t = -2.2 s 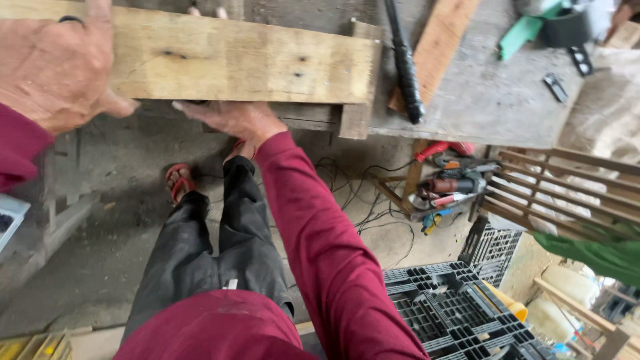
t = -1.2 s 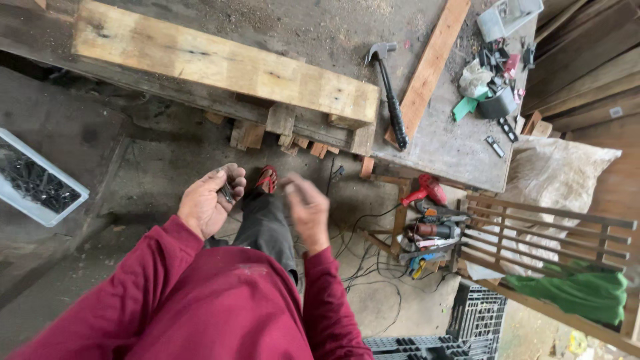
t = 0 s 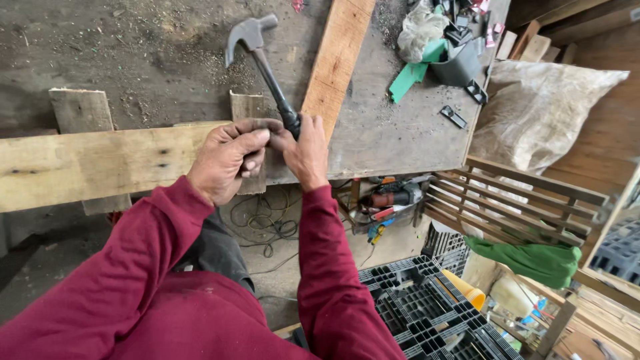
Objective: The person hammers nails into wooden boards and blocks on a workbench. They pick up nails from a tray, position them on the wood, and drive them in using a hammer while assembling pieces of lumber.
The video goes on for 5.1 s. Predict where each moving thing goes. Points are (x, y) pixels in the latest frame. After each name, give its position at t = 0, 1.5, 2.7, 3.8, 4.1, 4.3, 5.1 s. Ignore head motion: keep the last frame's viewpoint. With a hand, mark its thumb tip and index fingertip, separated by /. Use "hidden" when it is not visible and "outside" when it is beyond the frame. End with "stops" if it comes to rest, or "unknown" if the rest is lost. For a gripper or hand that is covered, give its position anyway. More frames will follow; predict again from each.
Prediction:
long pale wooden board: (110, 163) (110, 163) (110, 163) (8, 149) outside outside outside
claw hammer with black handle: (274, 88) (114, 239) (78, 264) outside (68, 266) outside (89, 238)
left hand: (258, 133)/(273, 130) (27, 174)/(30, 163) (16, 177)/(15, 159) outside outside outside outside
right hand: (281, 129)/(295, 119) (110, 280)/(113, 284) (74, 309)/(90, 305) outside (61, 310)/(86, 306) outside (96, 276)/(107, 277)

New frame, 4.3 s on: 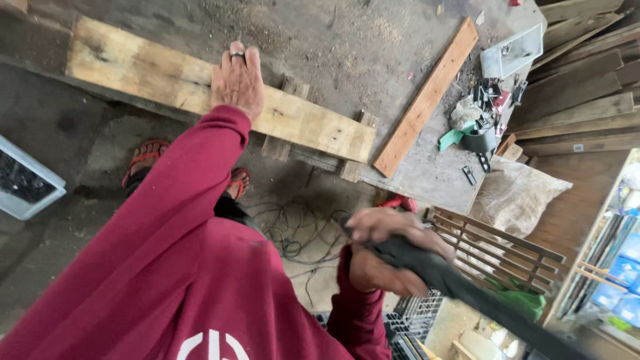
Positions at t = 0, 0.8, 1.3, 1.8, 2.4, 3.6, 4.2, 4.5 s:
long pale wooden board: (224, 93) (230, 101) (242, 102) (242, 102) (242, 102) (232, 98) stops
claw hammer with black handle: (480, 300) (292, 166) (285, 173) (289, 177) (293, 182) (312, 180) (443, 293) (308, 175)
handful of nails: hidden hidden (227, 141) (229, 133) (251, 110) hidden hidden hidden
single nail: hidden hidden hidden (229, 102) (268, 106) (263, 116) hidden hidden
left hand: (252, 75)/(250, 60) (228, 60)/(230, 53) (228, 117)/(226, 119) (245, 111)/(239, 113) (271, 115)/(273, 107) (245, 71)/(222, 74) (245, 67)/(224, 73) (243, 62)/(229, 70)
right hand: (394, 279)/(376, 230) (286, 193)/(283, 199) (276, 196)/(272, 204) (276, 199)/(275, 206) (278, 209)/(278, 214) (301, 207)/(295, 210) (357, 257)/(350, 233) (294, 205)/(289, 213)

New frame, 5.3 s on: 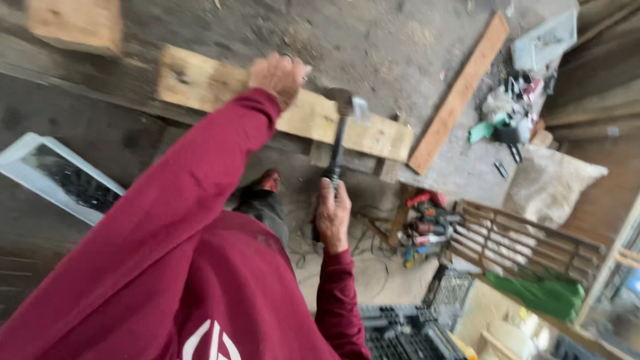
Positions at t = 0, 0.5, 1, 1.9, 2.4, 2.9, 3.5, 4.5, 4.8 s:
long pale wooden board: (290, 110) (303, 122) (303, 122) (268, 104) (277, 120) (279, 119) (278, 118) (285, 119) (283, 118)
claw hammer with black handle: (336, 155) (351, 68) (306, 65) (285, 60) stops
square wooden block: (76, 22) (76, 22) (76, 22) (114, 36) (148, 66) (144, 52) (152, 64) hidden hidden
handful of nails: hidden (258, 135) (271, 127) hidden hidden hidden hidden hidden hidden
left hand: (307, 67)/(295, 69) (258, 112)/(263, 121) (270, 103)/(278, 112) (90, 64)/outside (122, 83)/(120, 58) (131, 87)/(134, 75) (153, 110)/(134, 54) (164, 98)/(144, 79) (154, 93)/(151, 85)
right hand: (325, 182)/(321, 192) (353, 100)/(370, 86) (300, 77)/(312, 57) (187, 87)/(177, 96) (174, 128)/(203, 110) (208, 136)/(198, 118) (207, 128)/(197, 115) (193, 119)/(199, 105) (193, 117)/(200, 100)

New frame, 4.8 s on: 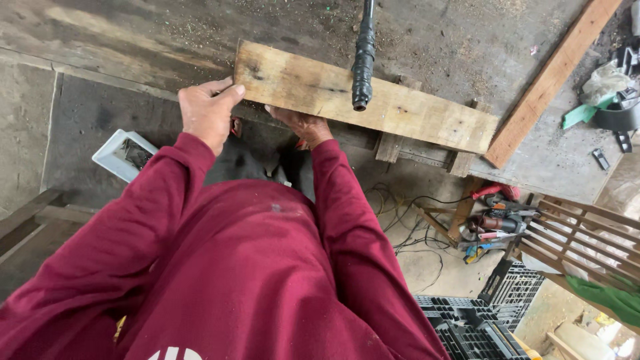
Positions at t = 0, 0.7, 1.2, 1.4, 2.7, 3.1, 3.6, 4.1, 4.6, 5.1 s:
claw hammer with black handle: (365, 37) (365, 37) (365, 37) (365, 37) (368, 28) (382, 37) (396, 42) (332, 144) (340, 129) (340, 130)
single nail: hidden hidden hidden hidden hidden (202, 65) (240, 41) (269, 58) (272, 63) (271, 64)
left hand: (241, 87)/(236, 77) (244, 84)/(230, 70) (243, 84)/(230, 69) (241, 81)/(228, 66) (206, 95)/(210, 99) (210, 77)/(218, 74) (249, 44)/(251, 43) (270, 64)/(270, 53) (272, 65)/(273, 57) (246, 49)/(245, 36)
right hand: (269, 104)/(276, 85) (264, 106)/(271, 88) (261, 104)/(268, 86) (261, 103)/(268, 87) (345, 57)/(370, 33) (352, 61)/(373, 57) (382, 66)/(383, 71) (327, 191)/(328, 184) (329, 170)/(329, 169) (333, 176)/(333, 181)

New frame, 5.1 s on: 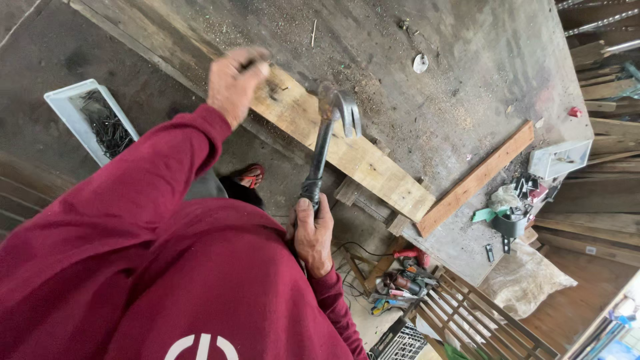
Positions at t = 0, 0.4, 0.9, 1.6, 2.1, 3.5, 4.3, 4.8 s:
claw hammer with black handle: (317, 165) (299, 175) (301, 176) (329, 150) (360, 155) (315, 154) (284, 157) (280, 154)
handful of nails: hidden hidden hidden hidden hidden hidden (199, 75) (217, 98)
left hand: (265, 69)/(268, 58) (265, 83)/(260, 70) (257, 47)/(249, 54) (248, 58)/(234, 53) (246, 56)/(234, 50) (249, 49)/(232, 41) (194, 61)/(214, 57) (226, 73)/(227, 81)
right hand: (302, 200)/(299, 206) (292, 209)/(290, 213) (292, 210)/(293, 215) (322, 185)/(321, 191) (340, 177)/(332, 186) (305, 187)/(304, 193) (267, 183)/(265, 191) (258, 178)/(256, 184)

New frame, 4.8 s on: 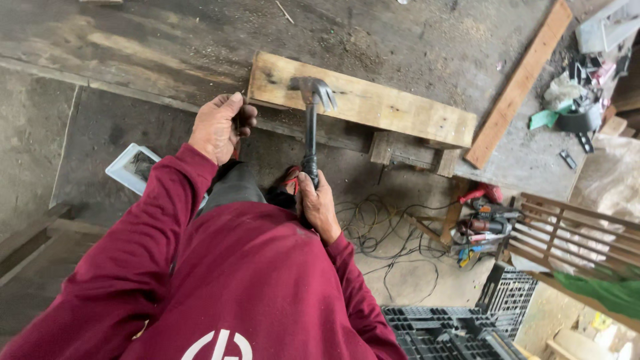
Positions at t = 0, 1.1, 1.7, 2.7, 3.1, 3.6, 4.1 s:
claw hammer with black handle: (310, 145) (327, 156) (336, 155) (481, 212) (502, 204) (515, 226) (521, 215)
handful of nails: (238, 120) (272, 94) hidden hidden hidden hidden hidden
left hand: (236, 96)/(239, 102) (290, 92)/(289, 86) (290, 96)/(294, 88) (268, 35)/(257, 52) (267, 35)/(264, 49) stops
right hand: (300, 174)/(300, 180) (318, 183)/(320, 188) (327, 184)/(324, 191) (353, 199)/(352, 178) (384, 185)/(361, 165) (384, 192)/(377, 175) (377, 187)/(372, 172)

